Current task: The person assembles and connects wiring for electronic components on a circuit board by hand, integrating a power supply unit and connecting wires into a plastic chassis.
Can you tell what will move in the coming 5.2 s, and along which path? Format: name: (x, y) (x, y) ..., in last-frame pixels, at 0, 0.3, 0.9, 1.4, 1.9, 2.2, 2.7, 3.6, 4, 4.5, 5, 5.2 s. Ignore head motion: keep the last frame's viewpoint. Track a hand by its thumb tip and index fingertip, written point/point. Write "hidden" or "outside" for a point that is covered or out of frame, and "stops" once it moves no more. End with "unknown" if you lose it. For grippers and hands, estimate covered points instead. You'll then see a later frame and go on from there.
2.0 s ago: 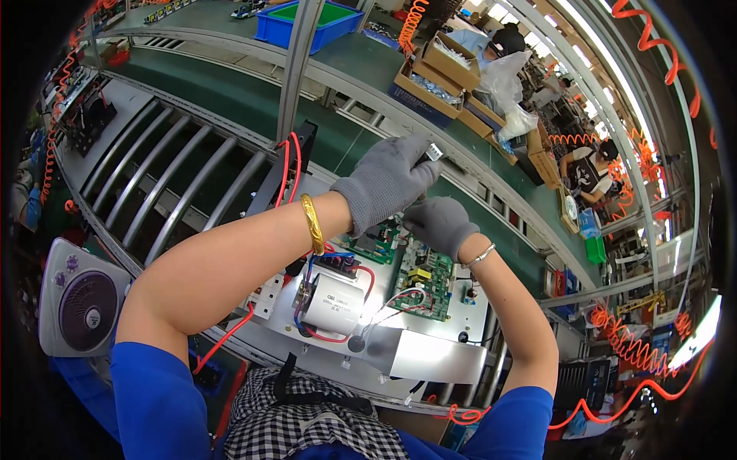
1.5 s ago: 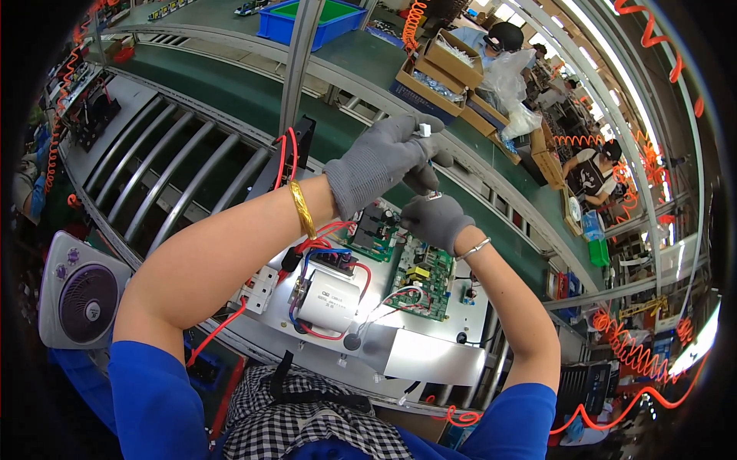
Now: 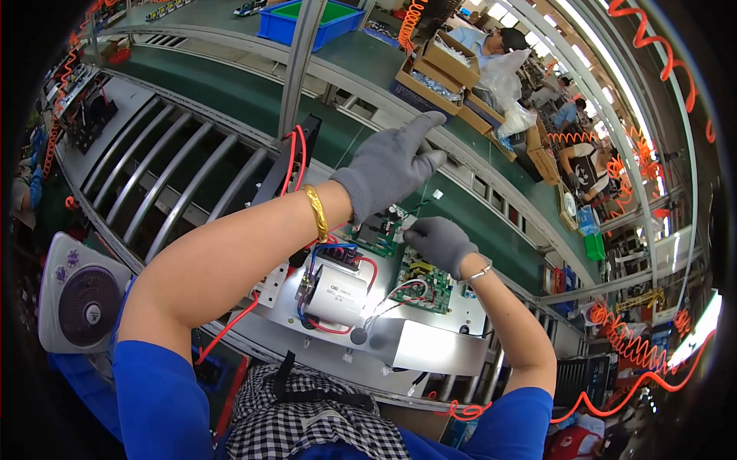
small white connector: hidden hidden hidden (436, 192) (435, 250) (442, 239) (434, 261) (383, 285) hidden hidden hidden hidden
left hand: (439, 157)/(438, 121) (447, 165)/(448, 122) (446, 168)/(449, 126) (423, 205)/(437, 178) (422, 249)/(425, 232) (430, 243)/(430, 241) (428, 266)/(425, 248) (386, 274)/(369, 267) (379, 269)/(383, 244) (389, 268)/(385, 235) (391, 272)/(374, 268) (393, 274)/(373, 267)
right hand: (410, 235)/(413, 240) (407, 232)/(413, 241) (403, 235)/(413, 245) (436, 242)/(435, 228) (447, 236)/(428, 241) (442, 249)/(451, 223) (438, 250)/(429, 275) (422, 319)/(420, 304) stops

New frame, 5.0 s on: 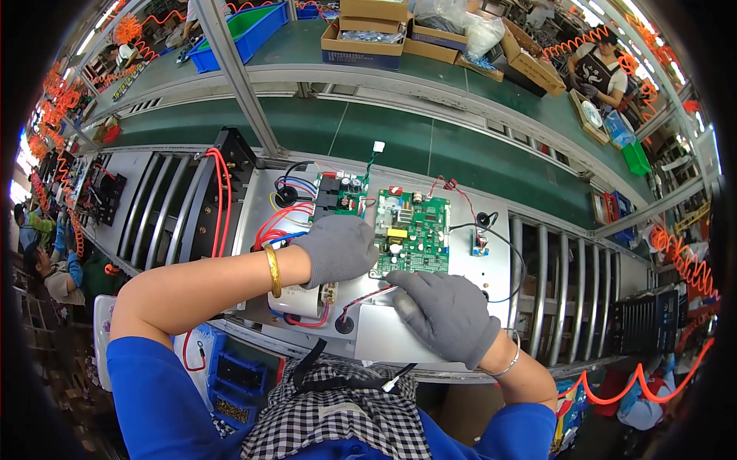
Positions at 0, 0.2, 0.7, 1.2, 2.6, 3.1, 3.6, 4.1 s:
metal power supply chassis with circuit boards: (362, 261) (362, 261) (362, 261) (362, 261) (349, 269) (341, 270) (350, 278) (346, 279)
left hand: (371, 249)/(356, 248) (373, 249)/(356, 247) (383, 256)/(363, 247) (379, 260)/(364, 252) (380, 179)/(363, 181) (252, 226)/(240, 171) (242, 206)/(244, 164) (258, 200)/(251, 159)
right hand: (402, 299)/(396, 278) (402, 297)/(396, 278) (401, 298)/(397, 279) (398, 298)/(398, 280) (406, 292)/(398, 273) (409, 283)/(407, 263) (273, 247)/(264, 218) (289, 235)/(285, 219)

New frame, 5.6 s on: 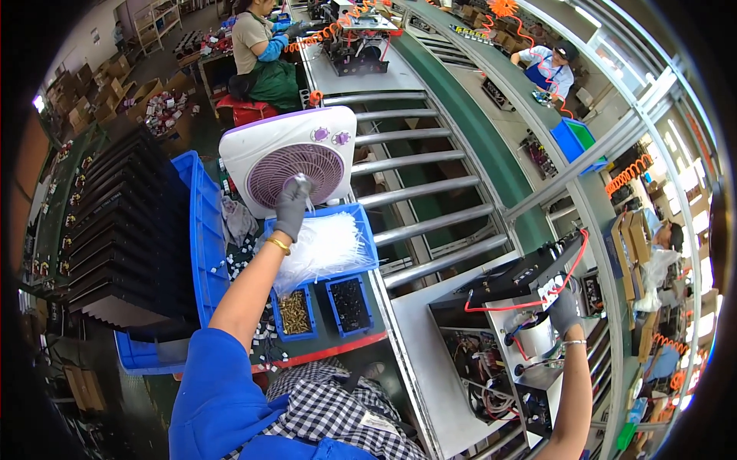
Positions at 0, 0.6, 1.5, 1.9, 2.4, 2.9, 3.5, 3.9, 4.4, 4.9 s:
bunch of white cable ties: (299, 182) (508, 319) (538, 310) (495, 316) (502, 337) (506, 335) (519, 321) (522, 314) (548, 292) (546, 285)
single white cable tie: hidden hidden (569, 293) (572, 265) (546, 274) hidden hidden hidden (554, 281) (552, 282)
left hand: (309, 184)/(314, 184) (509, 335)/(505, 317) (548, 322)/(535, 326) (510, 315)/(509, 316) (530, 305)/(530, 306) (534, 306)/(533, 304) (544, 306)/(537, 309) (545, 301)/(538, 311) (550, 301)/(548, 281) (552, 293)/(548, 265)
right hand: (542, 300)/(544, 293) (563, 313)/(562, 294) (587, 284)/(581, 279) (585, 253)/(583, 260) (551, 262)/(551, 274) (531, 272)/(529, 276) (528, 268)/(520, 270) (527, 269)/(518, 266) (558, 274)/(550, 273) (559, 288)/(551, 277)

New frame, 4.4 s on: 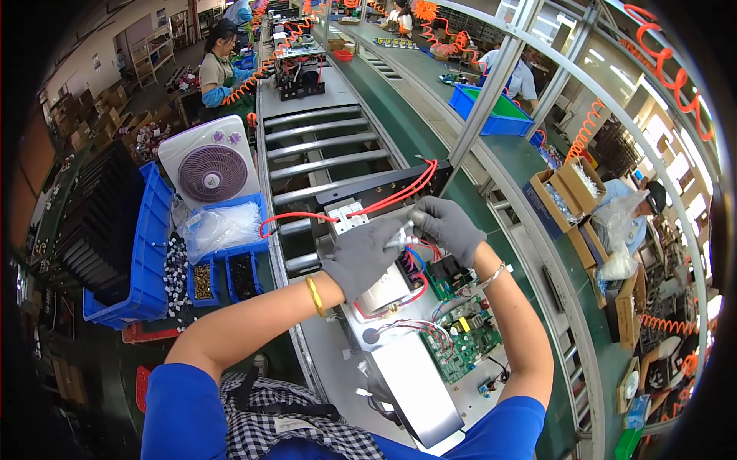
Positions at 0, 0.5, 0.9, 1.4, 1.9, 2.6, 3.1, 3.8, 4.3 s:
bunch of white cable ties: (398, 238) (397, 231) (396, 229) (397, 230) (396, 232) (349, 247) (376, 249) hidden hidden
left hand: (401, 248)/(398, 226) (407, 239)/(396, 208) (410, 238)/(397, 204) (405, 240)/(399, 207) (407, 239)/(397, 206) (369, 250)/(371, 246) (392, 257)/(383, 250) (399, 256)/(392, 250) (402, 256)/(394, 247)
right hand: (411, 216)/(410, 221) (415, 233)/(405, 221) (414, 231)/(406, 225) (411, 218)/(406, 224) (411, 232)/(400, 225) (395, 239)/(395, 236) (396, 260)/(391, 255) (402, 251)/(404, 249) (403, 242)/(405, 247)

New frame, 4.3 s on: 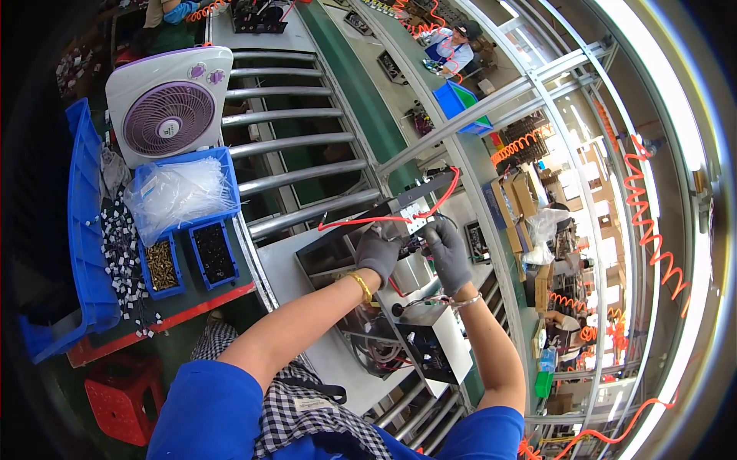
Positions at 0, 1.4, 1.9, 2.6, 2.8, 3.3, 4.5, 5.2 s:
bunch of white cable ties: hidden hidden (294, 220) (151, 190) (134, 182) (201, 254) (447, 268) (438, 288)
left hand: (405, 237)/(391, 226) (412, 232)/(398, 226) (293, 229)/(296, 219) (149, 198)/(145, 190) (128, 188)/(126, 183) (201, 260)/(203, 243) (453, 286)/(444, 287) (434, 301)/(430, 284)
right hand: (427, 232)/(422, 234) (438, 222)/(438, 219) (440, 215)/(439, 208) (456, 290)/(441, 294) (404, 295)/(393, 301) (233, 274)/(236, 259) (510, 340)/(504, 334) (460, 295)/(450, 294)

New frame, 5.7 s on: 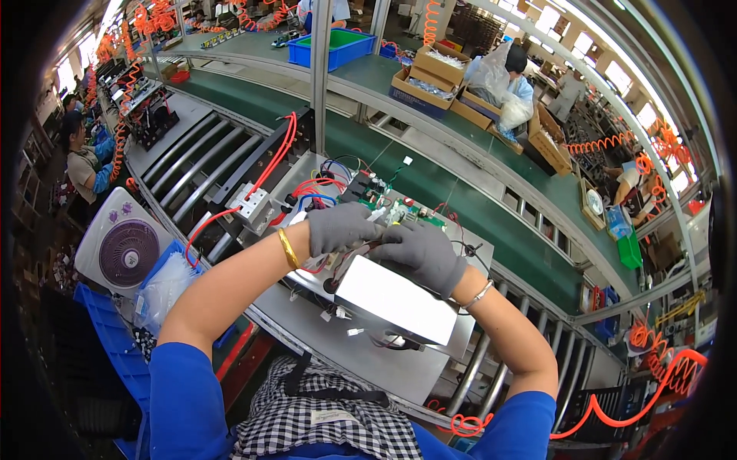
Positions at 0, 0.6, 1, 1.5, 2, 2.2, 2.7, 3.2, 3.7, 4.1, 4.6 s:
left hand: (381, 237)/(374, 239) (385, 236)/(383, 235) (385, 236)/(383, 236) (379, 240)/(379, 225) (380, 238)/(366, 234) (387, 233)/(373, 235) (384, 238)/(371, 239) (375, 238)/(376, 235) (375, 226)/(377, 222) (363, 221)/(366, 212) (360, 241)/(359, 238)
right hand: (389, 264)/(375, 256) (392, 248)/(389, 226) (390, 249)/(388, 227) (388, 224)/(388, 221) (386, 205)/(388, 205) (388, 206)/(391, 205) (392, 200)/(392, 199) (380, 222)/(381, 205) (405, 227)/(416, 206) (441, 260)/(447, 256) (418, 264)/(424, 264)

